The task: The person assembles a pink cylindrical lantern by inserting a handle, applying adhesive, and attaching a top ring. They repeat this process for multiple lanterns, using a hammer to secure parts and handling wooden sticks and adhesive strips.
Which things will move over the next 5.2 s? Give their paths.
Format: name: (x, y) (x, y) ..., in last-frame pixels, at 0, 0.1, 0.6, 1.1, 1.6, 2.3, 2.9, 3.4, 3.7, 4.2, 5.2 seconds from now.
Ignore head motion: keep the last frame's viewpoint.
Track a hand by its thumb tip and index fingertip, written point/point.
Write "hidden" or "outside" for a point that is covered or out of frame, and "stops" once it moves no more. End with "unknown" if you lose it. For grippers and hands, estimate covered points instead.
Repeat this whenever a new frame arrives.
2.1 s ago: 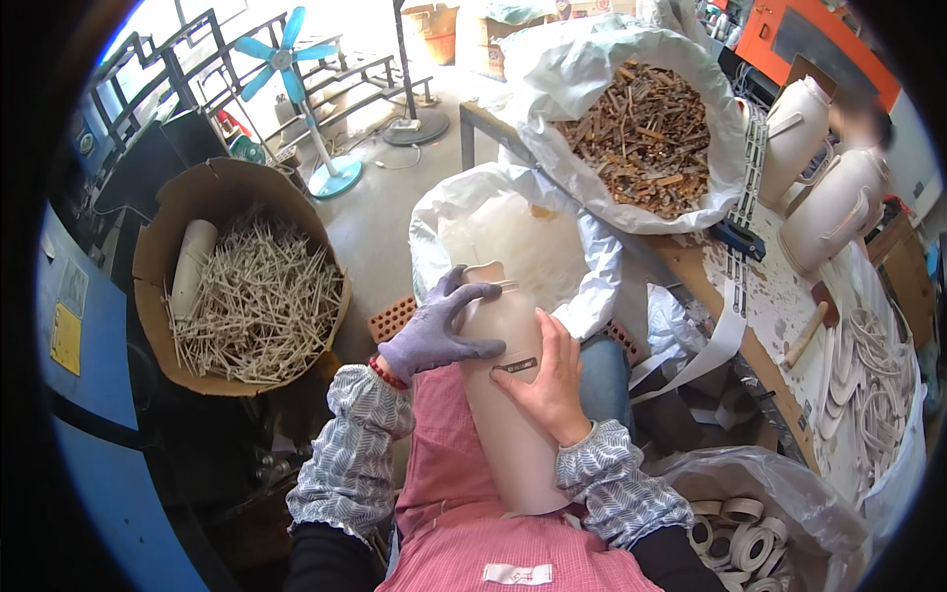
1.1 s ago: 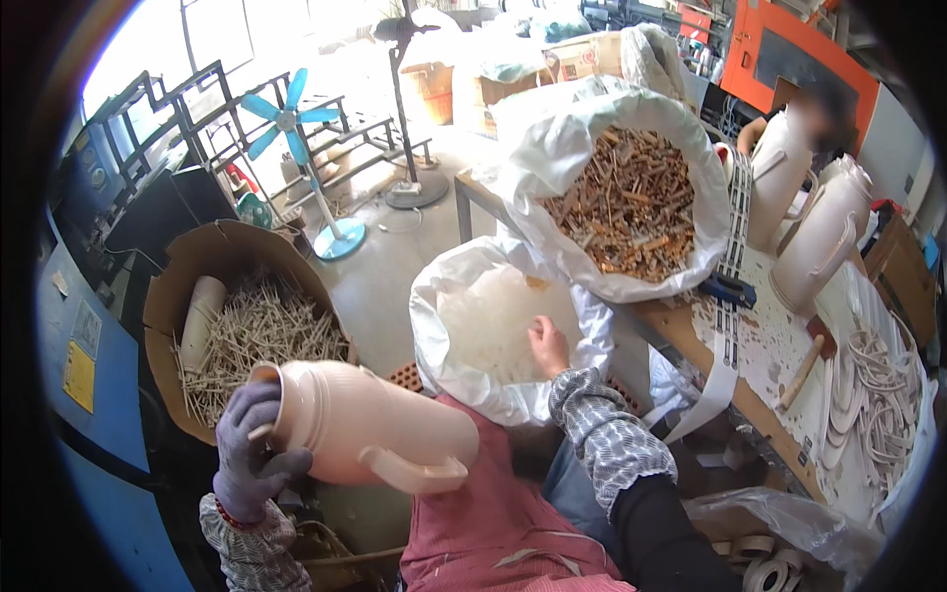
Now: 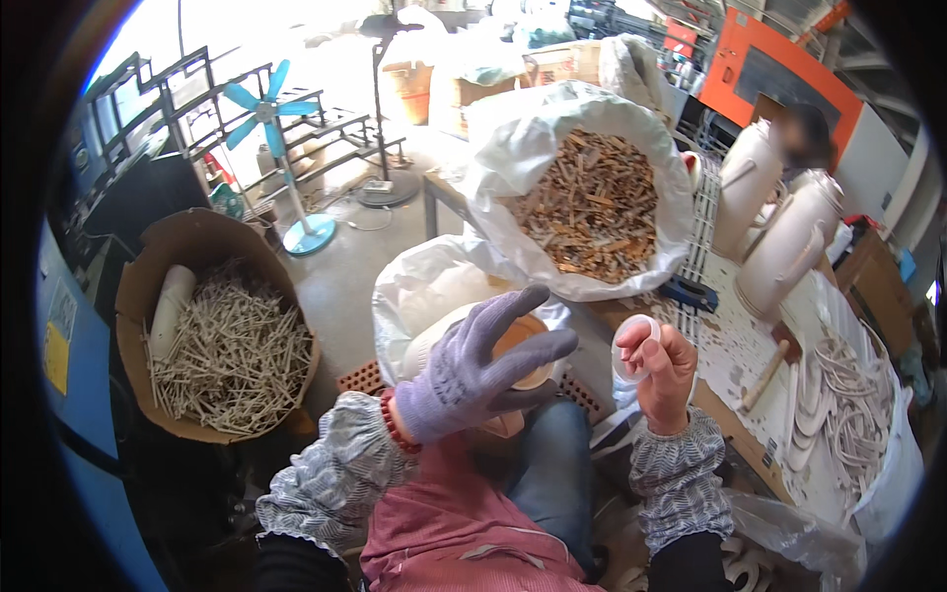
pink flask shell: (466, 360) (480, 354) (467, 364) (457, 373) (462, 367) (449, 453) (456, 485) (473, 488) (507, 514) (498, 515) (512, 506)
translucent sealing ring: (635, 348) (627, 342) (537, 359) hidden hidden hidden hidden hidden hidden hidden hidden
copper-colored trim strip: hidden hidden hidden hidden hidden hidden hidden (592, 285) (508, 417) (489, 447) hidden
left hand: (540, 383)/(565, 333) (561, 378)/(577, 308) (541, 393)/(549, 297) (548, 411)/(563, 333) (447, 392)/(405, 303) (366, 357)/(366, 368) (447, 427)/(435, 402) (436, 448)/(434, 425) (499, 456)/(489, 396) (478, 461)/(489, 445) (487, 445)/(484, 450)
right hand: (641, 344)/(633, 361) (641, 346)/(624, 353) (543, 376)/(536, 368) (541, 385)/(539, 381) (672, 353)/(668, 337) (693, 342)/(697, 332) (624, 291)/(618, 284) (580, 294)/(581, 286) (516, 427)/(513, 405) (511, 456)/(507, 444) (620, 246)/(620, 230)

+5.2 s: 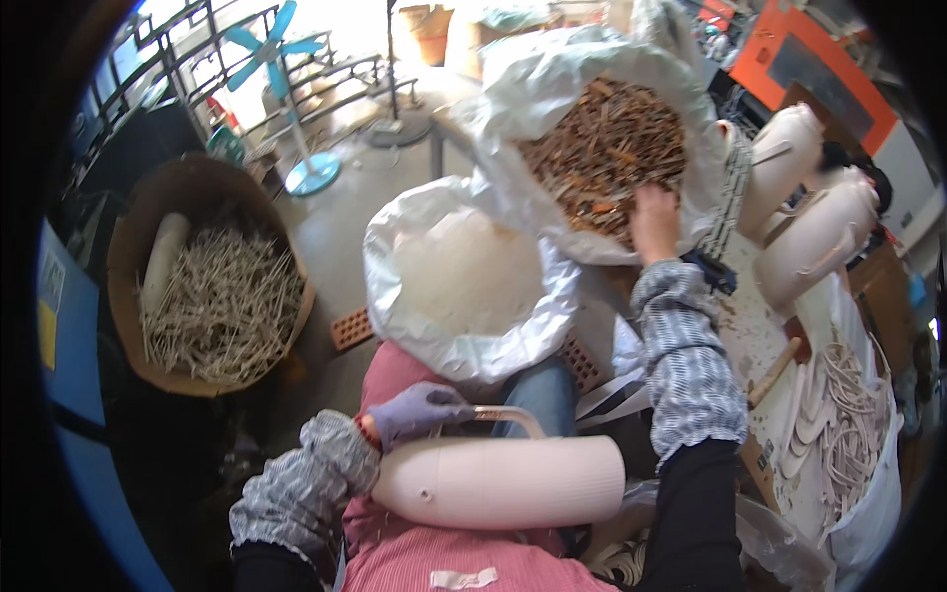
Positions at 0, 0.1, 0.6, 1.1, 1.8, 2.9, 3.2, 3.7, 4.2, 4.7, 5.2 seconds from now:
pink flask shell: (496, 480) (494, 481) (487, 490) (485, 495) (494, 483) (485, 496) (485, 495) (493, 492) (487, 461) (443, 455) (450, 450)
copper-colored trim strip: hidden hidden hidden hidden hidden hidden hidden hidden (641, 198) (439, 454) (454, 477)
left hand: (473, 413)/(470, 416) (468, 414)/(466, 417) (460, 433)/(468, 421) (456, 438)/(463, 427) (464, 420)/(462, 421) (462, 440)/(474, 423) (461, 438)/(472, 423) (472, 428)/(470, 426) (456, 462)/(460, 426) (421, 501)/(443, 467) (424, 507)/(434, 481)
right hand: (633, 206)/(634, 188) (611, 223)/(615, 201) (489, 427)/(488, 416) (478, 433)/(482, 426) (550, 286)/(547, 269) (499, 436)/(492, 420) (495, 432)/(492, 420) (497, 422)/(496, 406) (637, 201)/(644, 197) (447, 455)/(448, 446) (460, 478)/(461, 471)

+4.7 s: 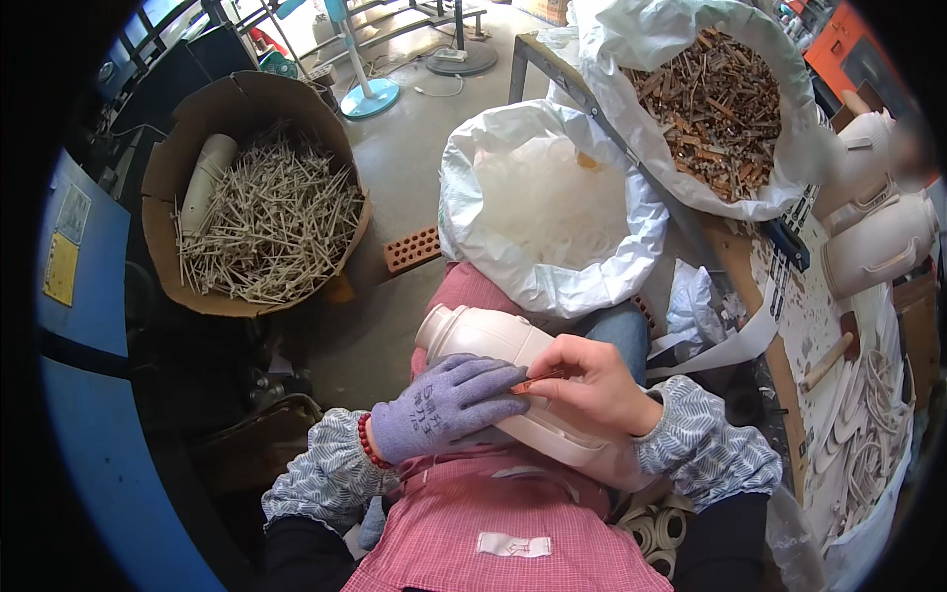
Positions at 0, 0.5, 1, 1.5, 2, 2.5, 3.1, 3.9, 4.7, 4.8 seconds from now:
pink flask shell: (525, 388) (534, 383) (532, 384) (540, 387) (568, 384) (685, 387) (720, 352) (720, 355) (577, 365) (557, 371)
wooden-handled mallet: (832, 355) (832, 355) (832, 355) (832, 355) (832, 355) (832, 355) (821, 356) (794, 320) (831, 343) (831, 343)
copper-colored trim strip: (525, 386) (534, 414) (523, 424) (525, 427) (655, 382) (748, 336) (766, 301) (759, 293) (633, 305) (603, 298)
left hand: (490, 437)/(526, 401) (494, 445)/(514, 416) (492, 444)/(518, 423) (499, 449)/(509, 416) (515, 436)/(535, 395) (633, 280)/(639, 261) (688, 229)/(679, 236) (684, 223)/(672, 232) (530, 234)/(544, 235) (504, 241)/(513, 250)
right hand: (534, 388)/(536, 378) (542, 415)/(542, 408) (530, 433)/(525, 422) (545, 446)/(540, 429) (547, 436)/(555, 410) (753, 336)/(748, 319) (813, 364)/(830, 353) (784, 321)/(789, 316) (669, 518)/(678, 516) (648, 532)/(664, 526)

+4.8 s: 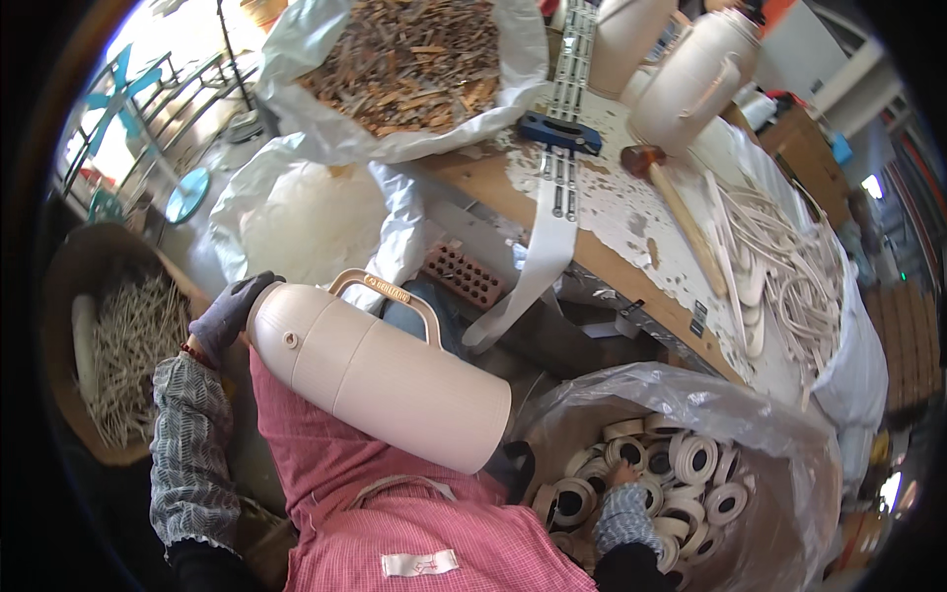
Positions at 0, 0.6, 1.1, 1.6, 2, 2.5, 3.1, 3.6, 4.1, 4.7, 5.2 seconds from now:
pink flask shell: (379, 376) (370, 330) (272, 348) (284, 362) (275, 363) (288, 403) (349, 507) (349, 507) (310, 445) (321, 444) (662, 162)
pink round base cap: hidden (610, 442) (384, 507) (348, 295) (375, 311) hidden hidden hidden hidden hidden hidden
pink U-shaped carry handle: hidden hidden hidden hidden hidden hidden (714, 245) (384, 257) (242, 314) (263, 292) (585, 285)
copper-colored trim strip: (386, 289) (344, 252) (215, 311) (246, 319) hidden hidden hidden hidden hidden hidden hidden
left hand: (270, 286)/(286, 288) (234, 294)/(253, 296) (181, 396)/(202, 383) (216, 404)/(228, 399) (188, 395)/(198, 384) (185, 404)/(176, 348) (356, 455)/(406, 444) (323, 372)/(330, 353) (298, 420)/(298, 408) (294, 400)/(301, 388) (241, 368)/(248, 339)
right hand: (610, 472)/(623, 458) (634, 458)/(638, 435) (426, 544)/(386, 503) (354, 346)/(349, 298) (380, 342)/(379, 310) (551, 264)/(551, 247) (737, 305)/(730, 266) (451, 344)/(432, 330) (373, 384)/(361, 367) (406, 346)/(381, 355) (729, 171)/(709, 152)

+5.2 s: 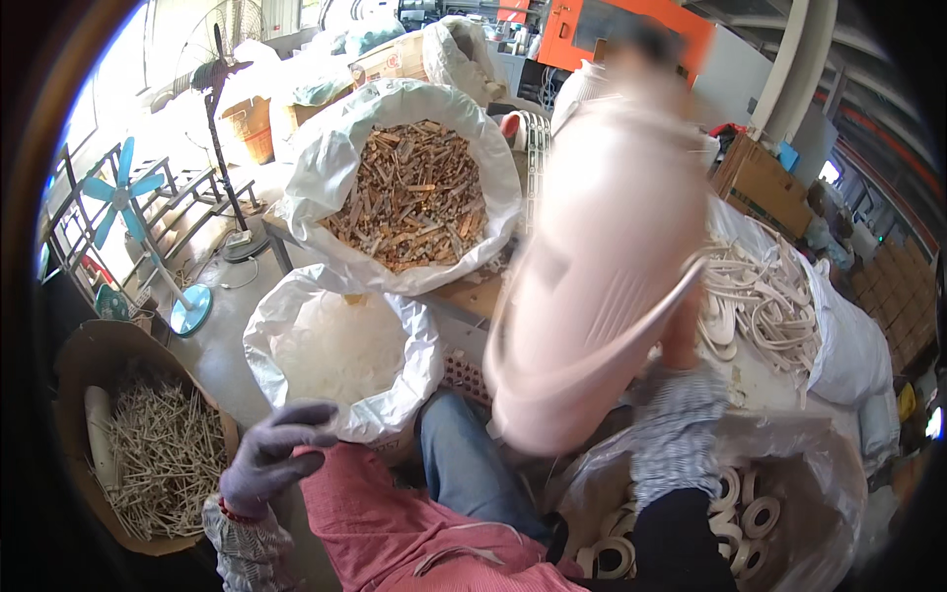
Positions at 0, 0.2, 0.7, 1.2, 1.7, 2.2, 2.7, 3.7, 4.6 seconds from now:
pink flask shell: (607, 266) (665, 192) (666, 189) (654, 184) (642, 179) (631, 175) stops
pink flask shell: hidden hidden hidden hidden hidden outside (227, 494) (349, 477) (355, 473)
pink U-shaped carry handle: (570, 370) (646, 166) (658, 157) hidden hidden hidden (607, 158) stops
black label sticker: hidden hidden hidden hidden hidden hidden (425, 411) (347, 464) (355, 459)
left hand: (313, 473)/(320, 449) (319, 474)/(327, 460) (306, 477)/(309, 465) outside outside outside (163, 397)/(142, 412) (311, 435)/(308, 407) (333, 442)/(323, 402)
right hand: (659, 254)/(641, 244) (723, 216)/(722, 217) (678, 202)/(704, 200) (577, 286)/(572, 279) (577, 261)/(573, 251) (456, 343)/(449, 340) (429, 415)/(429, 408) (358, 458)/(365, 458) (366, 453)/(373, 453)

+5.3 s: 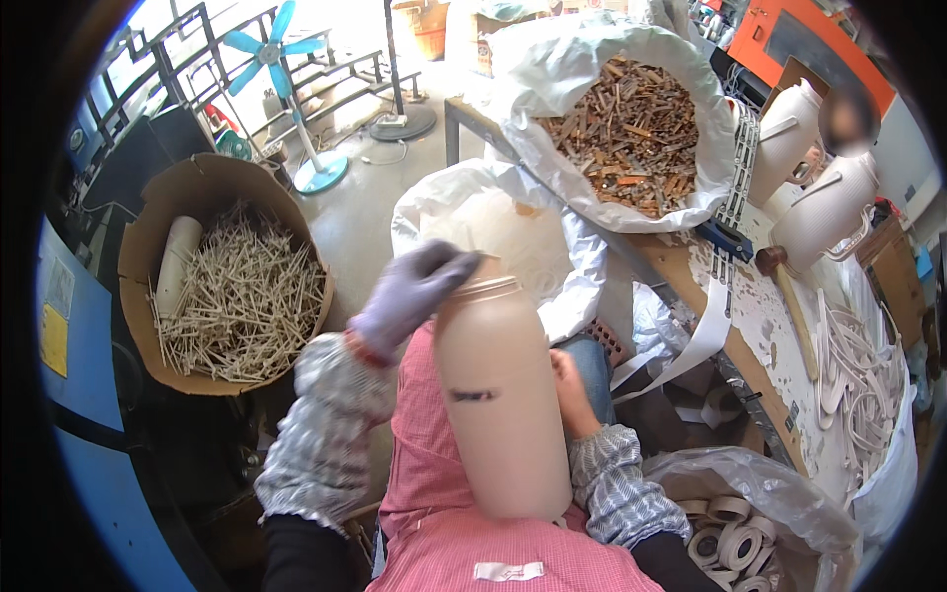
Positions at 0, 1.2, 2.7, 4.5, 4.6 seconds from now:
pink flask shell: (500, 392) (310, 339) (563, 324) (506, 360) (434, 386)
translucent sealing ring: hidden (519, 286) (634, 335) hidden hidden
left hand: (465, 260)/(456, 266) (227, 304)/(210, 305) (629, 374)/(650, 275) (455, 436)/(455, 392) (348, 456)/(323, 410)
right hand: (537, 355)/(540, 350) (519, 270)/(512, 288) (634, 349)/(629, 340) (612, 335)/(610, 321) (628, 198)/(622, 185)

